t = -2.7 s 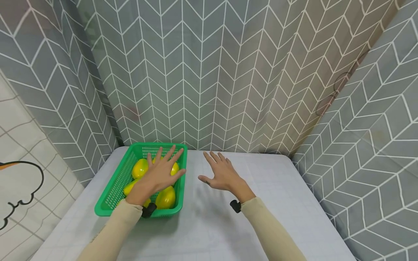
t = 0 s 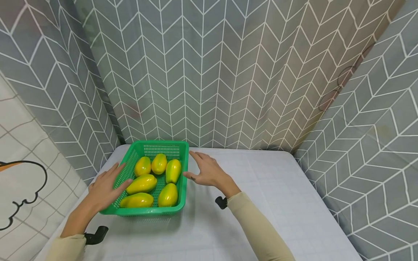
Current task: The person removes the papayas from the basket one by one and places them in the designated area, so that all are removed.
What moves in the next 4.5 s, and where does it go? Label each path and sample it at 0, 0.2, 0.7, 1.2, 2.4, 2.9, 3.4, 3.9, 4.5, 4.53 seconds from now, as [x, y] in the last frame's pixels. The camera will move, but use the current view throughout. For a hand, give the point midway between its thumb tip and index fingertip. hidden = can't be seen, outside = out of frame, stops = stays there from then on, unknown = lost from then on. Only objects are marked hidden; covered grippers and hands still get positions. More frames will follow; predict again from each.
green plastic basket: [148, 179] [148, 179] [148, 179] [148, 179] [148, 178] [152, 178] [157, 178] [164, 179] [171, 180] [171, 180]
left hand: [123, 172] [121, 174] [114, 180] [110, 184] [109, 185] [113, 186] [119, 186] [127, 188] [133, 190] [133, 190]

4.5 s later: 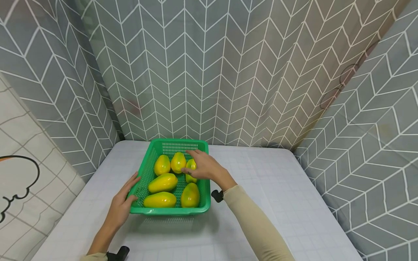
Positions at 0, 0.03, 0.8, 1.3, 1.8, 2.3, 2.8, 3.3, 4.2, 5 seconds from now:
yellow-green papaya: [191, 170] [191, 170] [191, 170] [191, 170] [191, 170] [191, 170] [191, 170] [185, 160] [186, 160] [188, 160]
right hand: [181, 161] [181, 161] [183, 156] [183, 155] [182, 155] [182, 158] [182, 163] [182, 167] [183, 172] [184, 172]

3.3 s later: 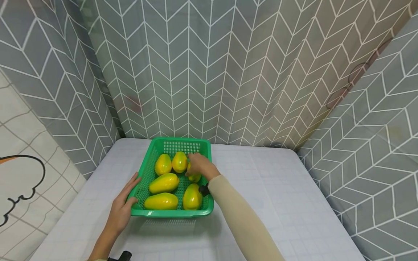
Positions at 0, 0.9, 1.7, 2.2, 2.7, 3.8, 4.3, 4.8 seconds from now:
yellow-green papaya: [194, 171] [194, 170] [196, 170] [197, 168] [196, 166] [198, 161] [199, 158] [202, 156]
right hand: [184, 167] [185, 172] [186, 172] [188, 170] [187, 166] [187, 157] [189, 153] [193, 151]

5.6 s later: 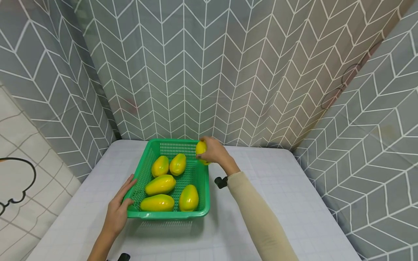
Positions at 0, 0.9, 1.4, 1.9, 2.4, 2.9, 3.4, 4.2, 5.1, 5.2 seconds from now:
yellow-green papaya: [203, 153] [216, 154] [219, 158] [219, 162] [219, 165] [219, 167] [219, 168] [219, 169] [222, 171] [222, 171]
right hand: [197, 149] [210, 150] [213, 154] [214, 158] [214, 161] [215, 163] [215, 164] [215, 165] [217, 160] [216, 158]

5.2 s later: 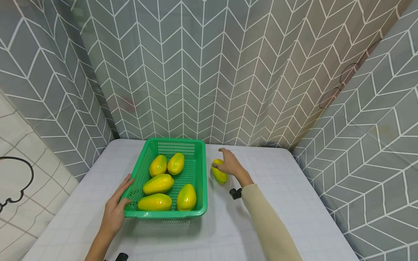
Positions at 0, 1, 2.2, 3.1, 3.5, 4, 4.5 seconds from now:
right hand: [214, 158] [201, 150] [183, 151] [173, 159] [171, 168] [169, 183] [169, 194]

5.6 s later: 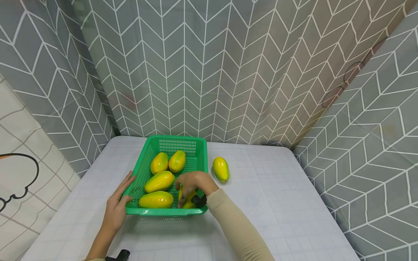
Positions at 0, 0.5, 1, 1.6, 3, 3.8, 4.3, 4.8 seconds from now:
yellow-green papaya: [187, 196] [187, 197] [187, 196] [187, 192] [191, 177] [194, 170] [199, 165] [207, 163]
right hand: [174, 201] [173, 201] [174, 200] [174, 193] [179, 176] [183, 167] [189, 161] [198, 160]

